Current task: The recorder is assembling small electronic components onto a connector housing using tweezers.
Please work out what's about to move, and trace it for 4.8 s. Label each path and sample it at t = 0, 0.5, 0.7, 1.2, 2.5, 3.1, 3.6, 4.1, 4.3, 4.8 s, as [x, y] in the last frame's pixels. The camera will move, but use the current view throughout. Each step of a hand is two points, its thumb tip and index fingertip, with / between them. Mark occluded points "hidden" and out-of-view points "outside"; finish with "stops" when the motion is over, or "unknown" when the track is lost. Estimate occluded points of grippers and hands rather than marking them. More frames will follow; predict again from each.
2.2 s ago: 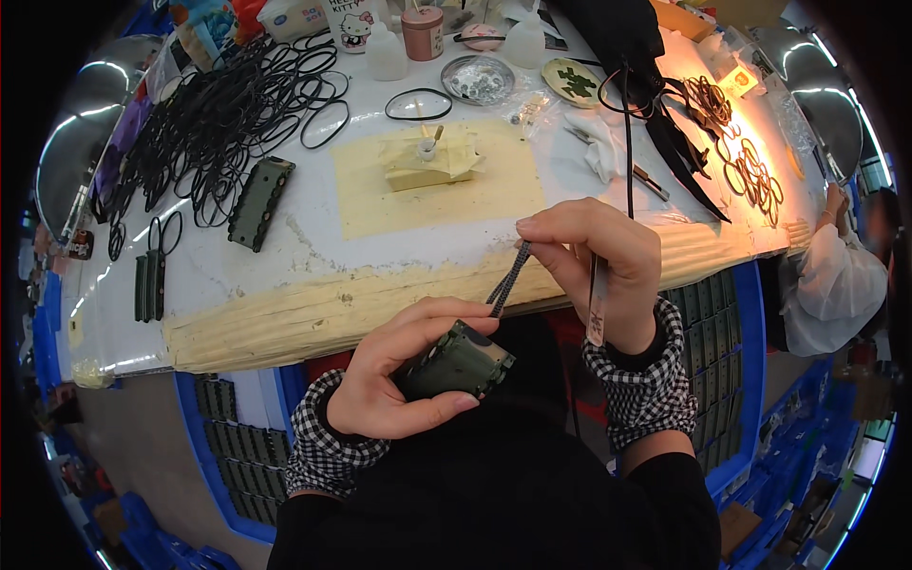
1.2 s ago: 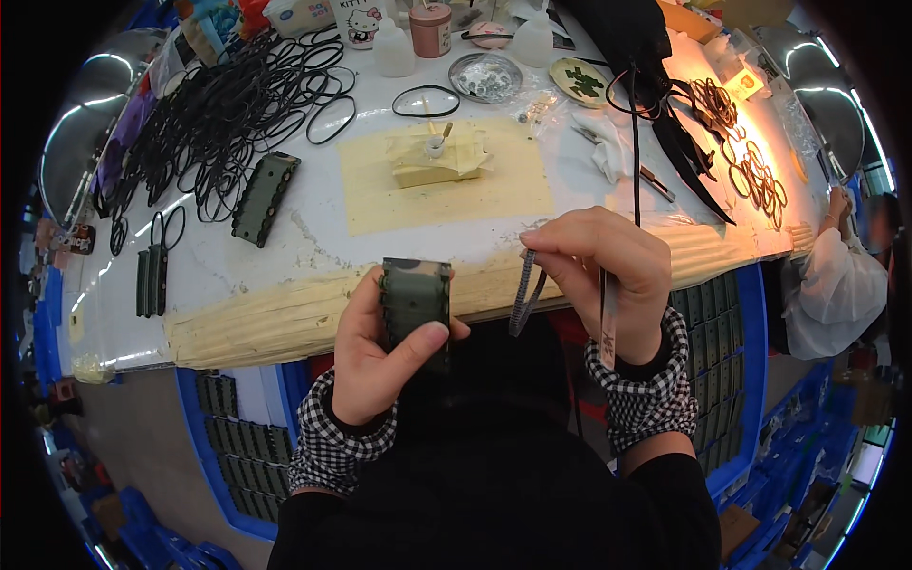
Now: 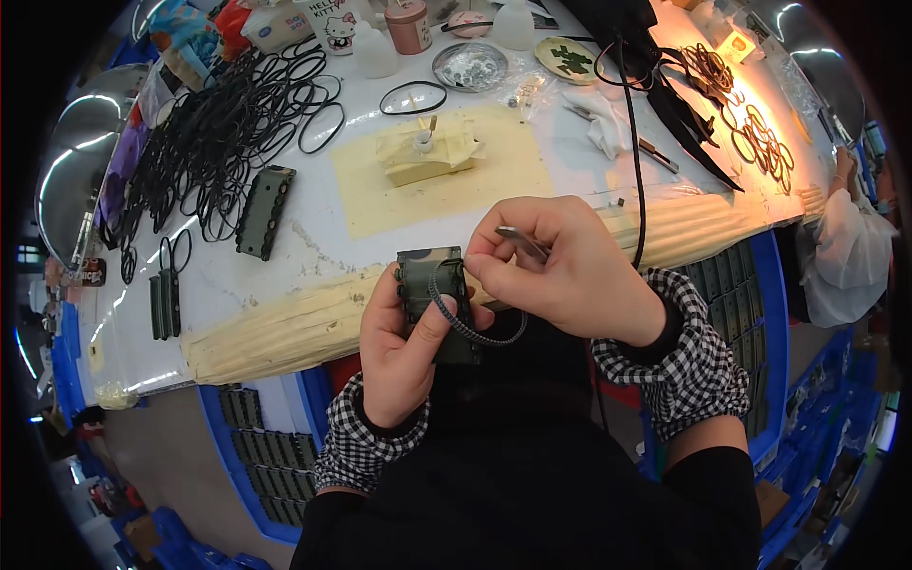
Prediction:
green camouflage toy tank hull: [435, 301] [435, 300] [433, 306] [423, 300] [409, 286] [382, 303] [382, 303] [381, 304] [381, 293] [373, 274]
black rubber track loop: [476, 304] [477, 302] [454, 290] [427, 286] [443, 276] [408, 302] [402, 304] [379, 314] [381, 300] [393, 274]
steel tweezers: [524, 245] [514, 258] [506, 274] [539, 289] [523, 335] [445, 395] [435, 404] [491, 407] [497, 403] [484, 373]
left hand: [444, 303]/[447, 265] [446, 300]/[444, 264] [440, 301]/[441, 266] [423, 296]/[430, 260] [438, 296]/[435, 252] [385, 304]/[411, 283] [372, 310]/[407, 288] [322, 281]/[356, 268] [332, 268]/[362, 251] [343, 252]/[360, 236]
right hand: [479, 271]/[482, 273] [477, 267]/[482, 263] [474, 280]/[481, 280] [469, 288]/[449, 258] [452, 306]/[476, 312] [416, 337]/[435, 339] [411, 345]/[434, 344] [464, 357]/[434, 339] [477, 346]/[441, 328] [462, 325]/[437, 309]

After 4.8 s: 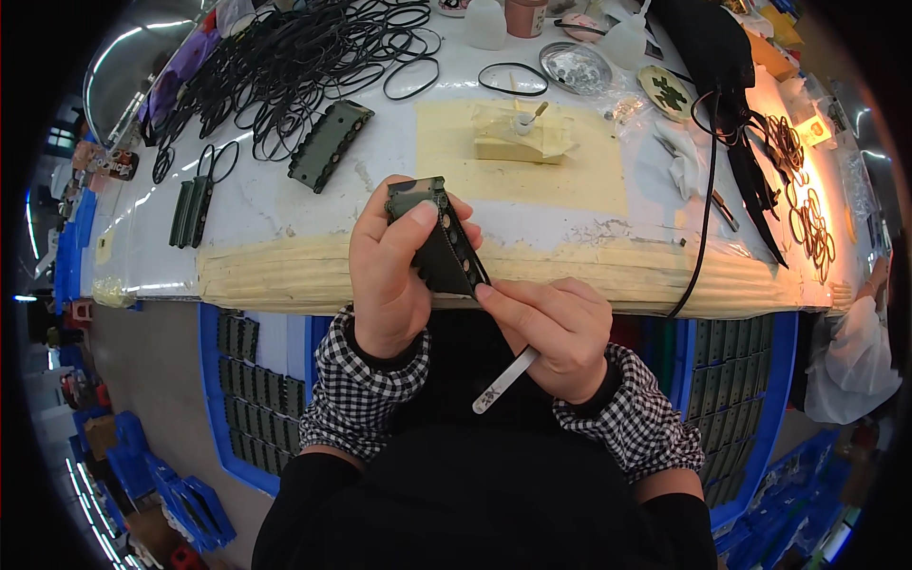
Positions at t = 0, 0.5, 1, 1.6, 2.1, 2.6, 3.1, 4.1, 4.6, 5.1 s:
green camouflage toy tank hull: [437, 238] [428, 232] [425, 233] [415, 229] [398, 237] [419, 243] [426, 248] [413, 252] [409, 261] [419, 257]
black rubber track loop: [457, 244] [441, 237] [434, 236] [415, 234] [415, 236] [417, 247] [427, 249] [414, 256] [402, 270] [417, 264]
steel tweezers: [517, 368] [512, 350] [499, 363] [512, 371] [538, 317] [525, 373] [528, 370] [501, 388] [501, 408] [526, 389]
left hand: [415, 205]/[433, 195] [380, 179]/[418, 182] [372, 184]/[407, 182] [360, 177]/[393, 176] [341, 199]/[382, 186] [355, 185]/[399, 183] [366, 191]/[409, 193] [337, 211]/[387, 209] [361, 213]/[378, 200] [355, 228]/[391, 199]
right hand: [506, 315]/[491, 292] [492, 295]/[495, 282] [486, 304]/[489, 292] [461, 310]/[460, 290] [474, 303]/[485, 289] [471, 309]/[485, 287] [466, 316]/[480, 281] [471, 307]/[476, 294] [486, 328]/[478, 317] [487, 321]/[494, 305]

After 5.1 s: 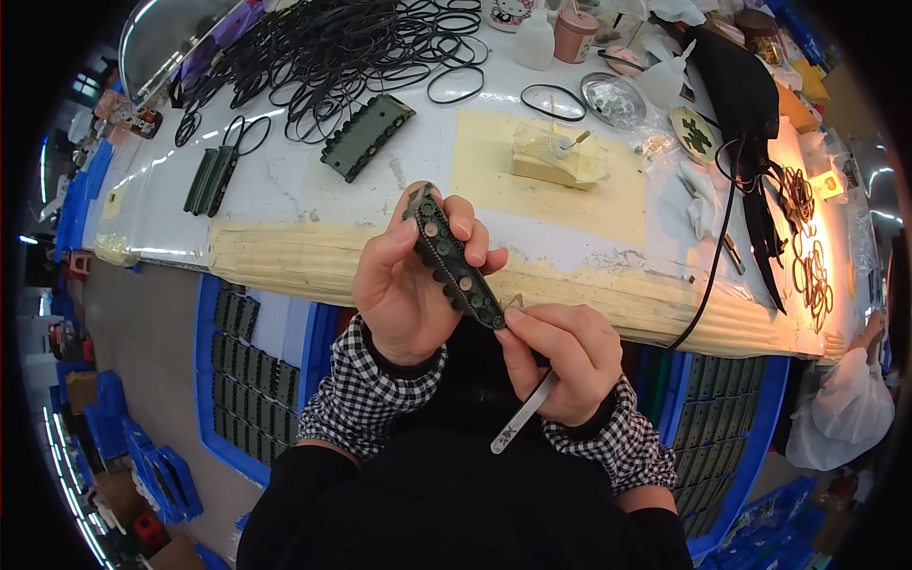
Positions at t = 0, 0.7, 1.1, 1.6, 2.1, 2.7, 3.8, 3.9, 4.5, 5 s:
green camouflage toy tank hull: [452, 259] [463, 269] [475, 276] [470, 264] [469, 277] [490, 304] [485, 298] [483, 293] [508, 263] [503, 267]
black rubber track loop: [449, 266] [480, 283] [505, 263] [496, 259] [488, 282] [487, 309] [496, 313] [497, 308] [503, 268] [497, 272]
steel tweezers: [534, 399] [562, 384] [597, 335] [576, 353] [582, 339] [655, 333] [605, 313] [598, 331] [641, 196] [641, 213]
glue needle with wooden handle: [577, 141] [577, 141] [577, 141] [577, 141] [577, 141] [577, 141] [577, 141] [577, 141] [577, 141] [553, 186]
left hand: [393, 222]/[432, 199] [450, 245]/[457, 229] [499, 280]/[487, 249] [489, 259]/[489, 246] [476, 273]/[479, 253] [460, 258]/[484, 266] [475, 289]/[484, 274] [480, 286]/[484, 272] [484, 207]/[502, 216] [471, 210]/[505, 224]
right hand: [504, 330]/[515, 316] [516, 310]/[529, 286] [519, 288]/[532, 268] [518, 287]/[522, 261] [515, 281]/[524, 263] [711, 331]/[589, 267] [546, 304]/[542, 293] [541, 308]/[537, 297] [604, 151]/[616, 138] [593, 176]/[594, 171]

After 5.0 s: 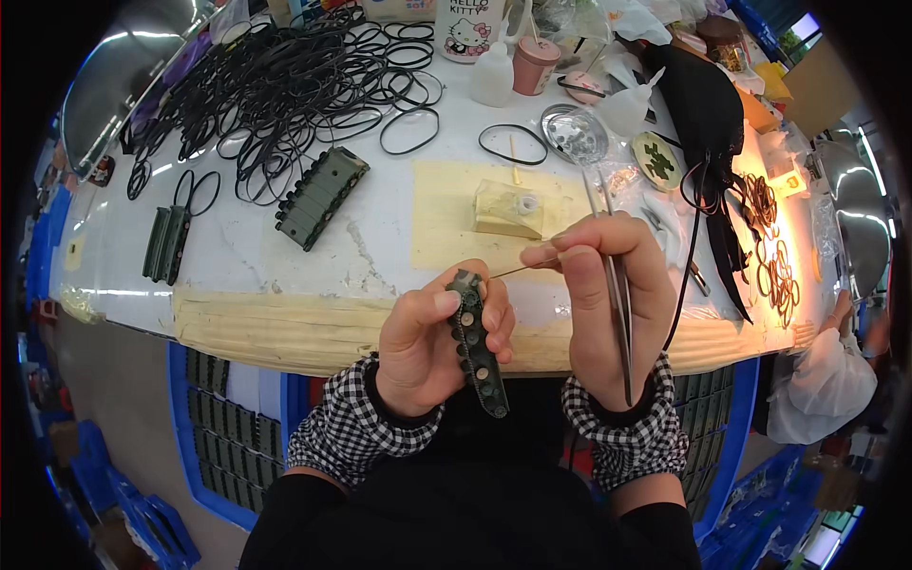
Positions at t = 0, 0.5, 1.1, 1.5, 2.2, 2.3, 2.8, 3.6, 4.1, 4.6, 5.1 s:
green camouflage toy tank hull: [476, 342] [477, 344] [474, 345] [473, 346] [459, 323] [447, 313] [428, 319] [452, 275] stops
black rubber track loop: [470, 348] [471, 349] [468, 351] [468, 351] [470, 335] [469, 322] [461, 313] [455, 286] stops
steel tweezers: [613, 285] [585, 289] [589, 289] [588, 289] [638, 261] [605, 246] [552, 332] [598, 235] [601, 275] [578, 277] [579, 277]
glue needle with wooden handle: [524, 266] [514, 274] [513, 275] [514, 275] [575, 195] [559, 192] [542, 203] [542, 203] [538, 257] [517, 263] [515, 262]
left hand: [439, 289]/[474, 295] [438, 293]/[486, 293] [435, 292]/[481, 294] [433, 290]/[479, 293] [448, 305]/[456, 296] [455, 306]/[445, 290] [464, 333]/[440, 304] [473, 288]/[457, 266] [471, 288]/[457, 263] stops
right hand: [564, 251]/[564, 242] [545, 254]/[532, 254] [553, 249]/[538, 251] [553, 251]/[538, 257] [601, 188]/[607, 190] [576, 184]/[586, 183] [499, 313]/[507, 274] [562, 209]/[574, 192] [538, 251]/[550, 237] [516, 259]/[524, 246] [517, 256]/[526, 245]

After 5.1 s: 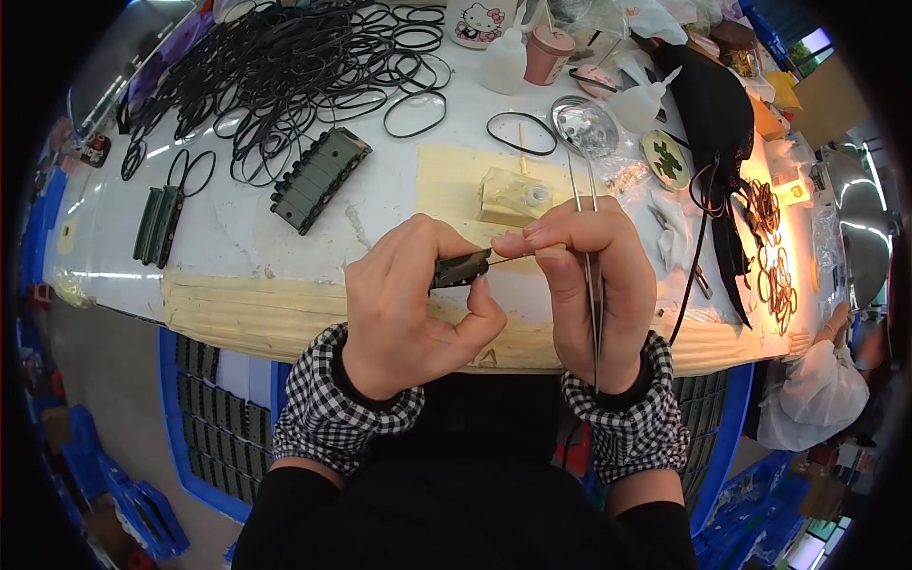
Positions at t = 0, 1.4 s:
green camouflage toy tank hull: [456, 269] [464, 343]
black rubber track loop: [457, 281] [458, 353]
steel tweezers: [591, 274] [587, 371]
glue needle with wooden handle: [527, 255] [574, 213]
left hand: [469, 276]/[463, 251] [416, 308]/[447, 296]
right hand: [526, 248]/[538, 237] [513, 362]/[523, 330]

